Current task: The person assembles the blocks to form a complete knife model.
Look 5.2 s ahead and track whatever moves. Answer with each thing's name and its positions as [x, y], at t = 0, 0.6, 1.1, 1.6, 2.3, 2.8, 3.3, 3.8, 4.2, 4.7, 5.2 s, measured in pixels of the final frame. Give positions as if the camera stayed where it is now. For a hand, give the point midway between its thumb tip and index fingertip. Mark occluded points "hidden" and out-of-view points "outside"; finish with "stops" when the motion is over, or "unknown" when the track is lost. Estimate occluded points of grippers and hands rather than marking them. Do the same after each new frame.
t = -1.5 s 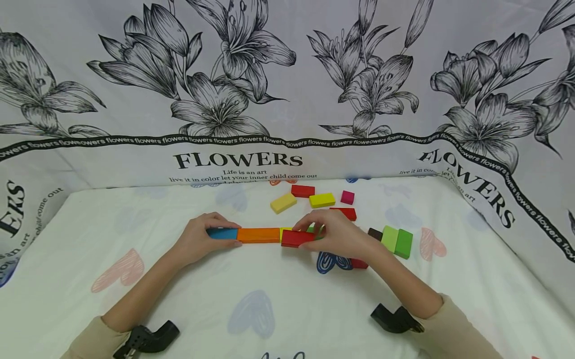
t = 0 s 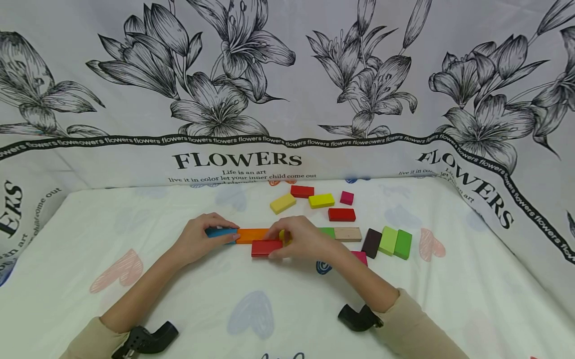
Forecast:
right hand: [259, 249] [258, 254] [261, 253] [259, 251] [260, 251] [260, 252] [260, 252] [261, 251] [262, 245] [299, 231] [362, 227]

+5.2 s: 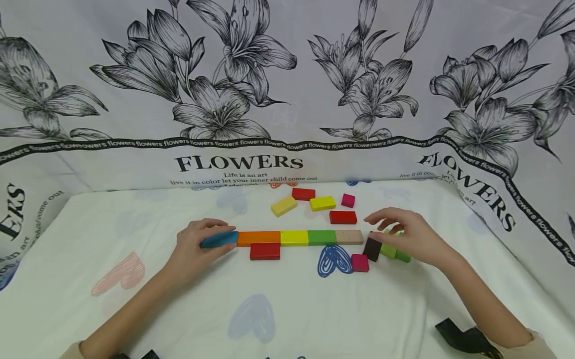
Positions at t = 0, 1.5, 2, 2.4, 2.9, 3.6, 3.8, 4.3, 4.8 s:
green rectangular block: [403, 251] [407, 248] [410, 251] [412, 251] [407, 247] [352, 233] [336, 231] [294, 235] [266, 242]
right hand: [364, 230] [405, 247] [411, 250] [412, 251] [408, 248] [351, 235] [335, 232] [291, 238] [264, 245]

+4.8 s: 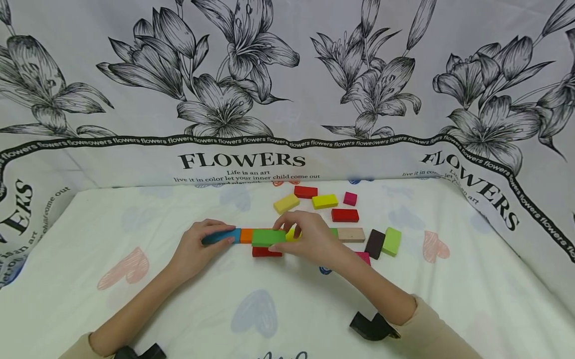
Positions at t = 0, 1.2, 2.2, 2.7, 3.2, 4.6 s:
green rectangular block: [269, 238] [268, 263] stops
right hand: [267, 242] [265, 267] [266, 268] [267, 270] [255, 267] [256, 266]

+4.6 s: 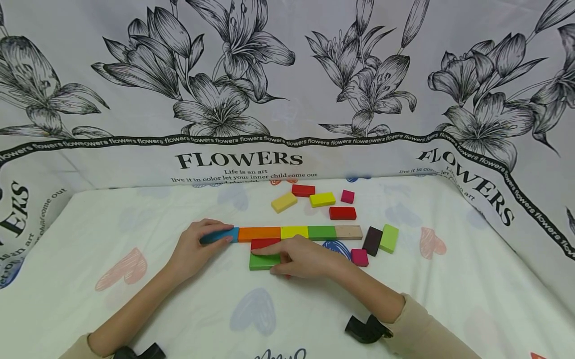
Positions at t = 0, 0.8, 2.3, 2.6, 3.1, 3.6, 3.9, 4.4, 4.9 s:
right hand: [254, 265] [259, 257] [368, 220] [377, 224] [368, 241] [366, 248] [363, 250] [366, 247] [363, 245]

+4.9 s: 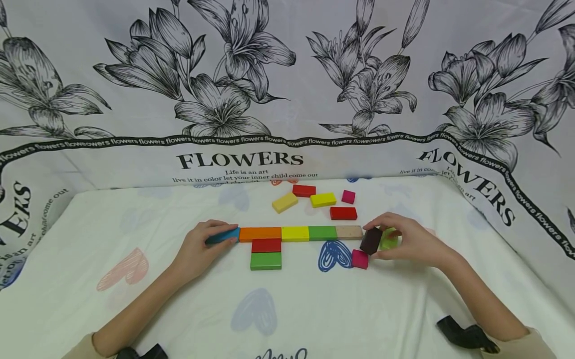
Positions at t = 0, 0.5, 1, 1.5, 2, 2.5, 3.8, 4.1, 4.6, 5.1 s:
dark brown rectangular block: [371, 240] [355, 243] [327, 244] [303, 249] [289, 257] [278, 263] [272, 274] [272, 276] [267, 275] [266, 276]
right hand: [364, 245] [346, 247] [315, 251] [292, 258] [273, 267] [261, 272] [264, 280] stops

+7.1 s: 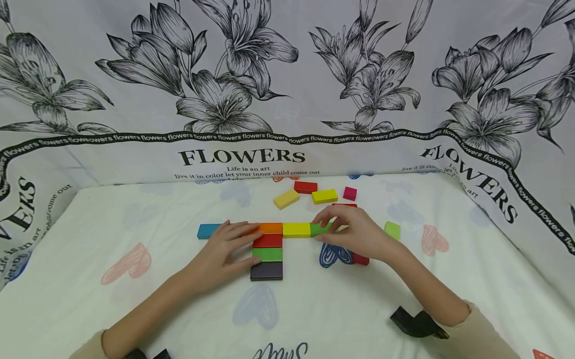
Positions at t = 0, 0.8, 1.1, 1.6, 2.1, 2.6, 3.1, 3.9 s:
lime green rectangular block: [392, 233] [392, 233] [392, 233] [391, 236] [394, 236] [395, 238] [393, 231] [366, 211]
right hand: [311, 233] [375, 213] [386, 219] [388, 232] [392, 235] [394, 238] [393, 232] [363, 213]

